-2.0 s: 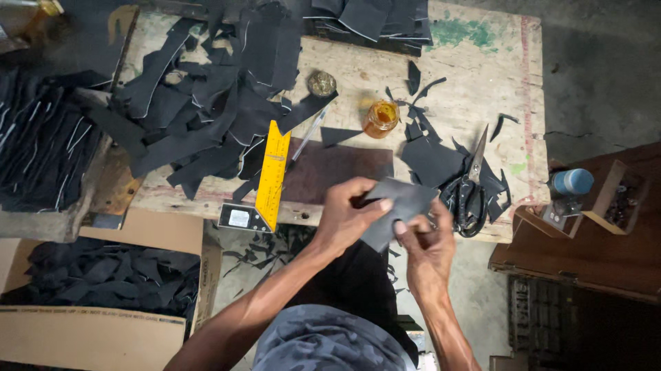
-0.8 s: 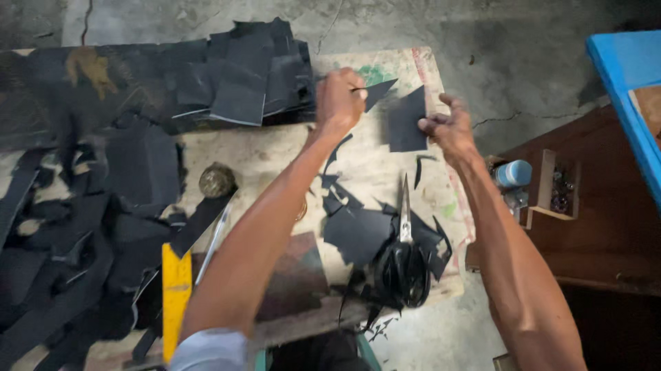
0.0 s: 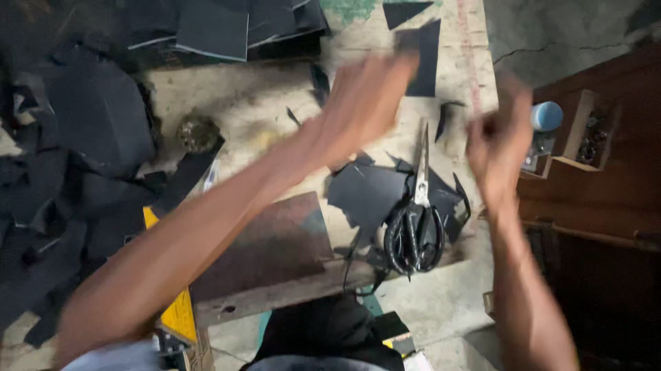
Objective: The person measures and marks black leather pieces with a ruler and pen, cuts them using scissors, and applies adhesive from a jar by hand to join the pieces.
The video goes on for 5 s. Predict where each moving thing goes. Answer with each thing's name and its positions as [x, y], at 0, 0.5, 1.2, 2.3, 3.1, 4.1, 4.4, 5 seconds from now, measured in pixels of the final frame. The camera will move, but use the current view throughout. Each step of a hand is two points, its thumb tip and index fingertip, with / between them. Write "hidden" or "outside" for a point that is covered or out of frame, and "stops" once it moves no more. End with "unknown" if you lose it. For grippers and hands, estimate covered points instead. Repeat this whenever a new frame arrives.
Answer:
wide curved-edge black leather piece: [367, 193] [391, 204] [243, 241] [217, 238] [214, 257] [213, 251] [222, 242] [243, 236]
black-handled scissors: [417, 211] [437, 213] [449, 197] [431, 180] stops
left hand: [383, 94]/[392, 87] [382, 187]/[403, 172] [250, 225]/[262, 209] [203, 260]/[193, 234] [191, 276]/[168, 248] [171, 265]/[144, 243] [191, 252]/[157, 218] [233, 213]/[241, 190]
right hand: [478, 119]/[504, 79] [440, 229]/[498, 195] [401, 236]/[417, 201] [290, 245]/[301, 208] [255, 288]/[252, 251] [265, 279]/[265, 235] [272, 276]/[257, 250] [271, 272]/[282, 230]

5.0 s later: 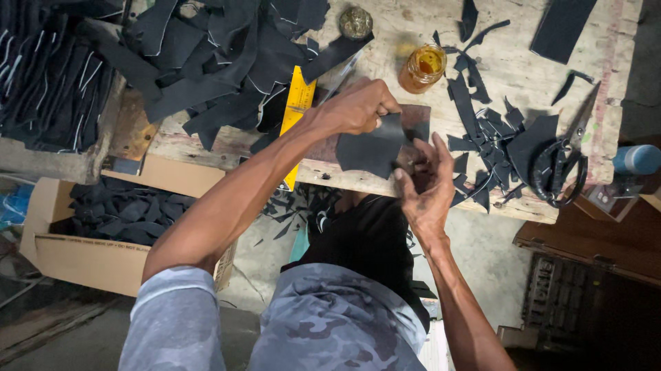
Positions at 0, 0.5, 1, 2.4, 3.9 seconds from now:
wide curved-edge black leather piece: [370, 146] [373, 145] [378, 146] [354, 143] [354, 143]
broad black leather scrap: [531, 144] [531, 144] [531, 144] [508, 172] [335, 288]
black-handled scissors: [565, 153] [565, 153] [565, 153] [577, 166] [547, 150]
left hand: [378, 121]/[395, 105] [358, 147]/[367, 95] [348, 168]/[366, 120] [497, 160]/[472, 158] [316, 254]/[331, 255]
right hand: [400, 171]/[435, 135] [388, 178]/[430, 132] [412, 175]/[441, 134] [576, 194]/[626, 175] [390, 302]/[427, 272]

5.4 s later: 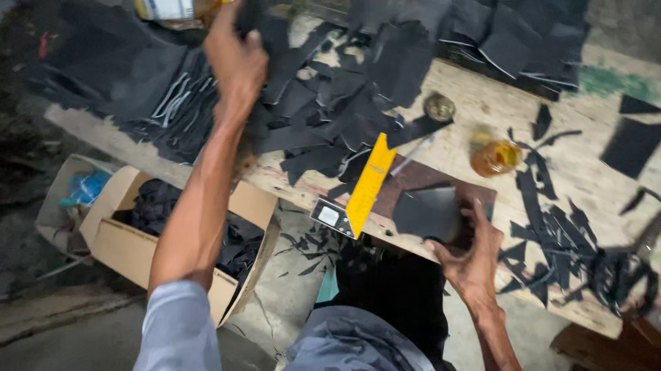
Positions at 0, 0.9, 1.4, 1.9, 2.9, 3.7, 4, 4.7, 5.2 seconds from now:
round glue-crusted jar lid: [439, 107] [439, 107] [439, 107] [439, 107] [439, 107] [512, 164] stops
left hand: [250, 35]/[241, 1] [288, 67]/[281, 50] [356, 134]/[354, 89] [352, 139]/[355, 90] [388, 55]/[377, 49] [496, 180]/[513, 155] [503, 177]/[525, 140] [363, 142]/[349, 131] [304, 110]/[303, 102]
right hand: [426, 246]/[476, 199] [428, 253]/[478, 203] [427, 253]/[477, 204] [425, 257]/[481, 209] [428, 255]/[484, 211] [516, 163]/[529, 154] [478, 172]/[539, 146] [448, 207]/[475, 177] [447, 204]/[471, 170]

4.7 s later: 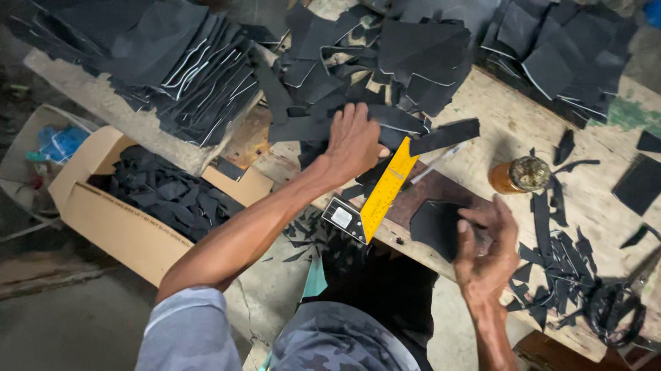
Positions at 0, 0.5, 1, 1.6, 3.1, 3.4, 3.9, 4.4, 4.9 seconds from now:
wide curved-edge black leather piece: [436, 227] [436, 227] [436, 227] [444, 247] stops
pointed black leather piece: hidden [341, 107] [441, 161] [456, 204] [457, 208] [454, 207] [458, 206] [454, 207] [458, 201]
left hand: [382, 147]/[369, 133] [325, 106]/[325, 97] [409, 173]/[421, 155] [427, 203]/[450, 191] [434, 214]/[460, 199] [424, 214]/[455, 195] [427, 213]/[446, 197] [425, 214]/[444, 201] [422, 208]/[447, 199]
right hand: [467, 227]/[501, 202] [468, 225]/[499, 194] [522, 230]/[560, 211] [454, 261]/[501, 233] [461, 262]/[506, 232] [461, 263]/[501, 219] [461, 263]/[501, 221] [459, 262]/[504, 221] [457, 262]/[509, 224]

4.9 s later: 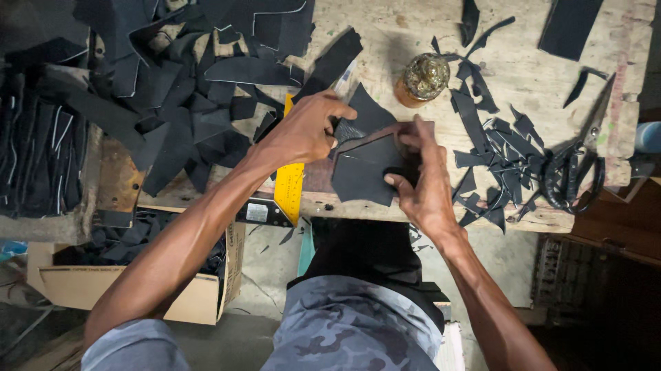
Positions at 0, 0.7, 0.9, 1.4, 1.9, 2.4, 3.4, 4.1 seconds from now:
left hand: [328, 141]/[351, 117] [326, 140]/[349, 115] [324, 141]/[349, 114] [325, 140]/[350, 113] [329, 139]/[353, 115] [326, 150]/[356, 124] [324, 156]/[347, 125] [326, 160]/[329, 137]
right hand: [390, 180]/[421, 118] [403, 174]/[420, 113] [393, 193]/[425, 125] [380, 207]/[413, 125] [387, 195]/[416, 124] stops

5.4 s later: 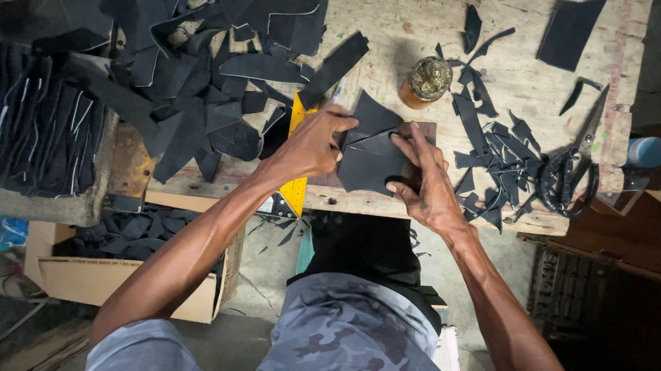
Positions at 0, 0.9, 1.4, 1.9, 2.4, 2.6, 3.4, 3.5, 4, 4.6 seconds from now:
left hand: [329, 155]/[354, 124] [328, 153]/[356, 122] [340, 118]/[352, 109] [350, 128]/[360, 104] [349, 132]/[360, 104] [350, 135]/[363, 107] [342, 129]/[357, 101] [336, 123]/[351, 96] [334, 193]/[353, 167] [333, 199]/[353, 167]

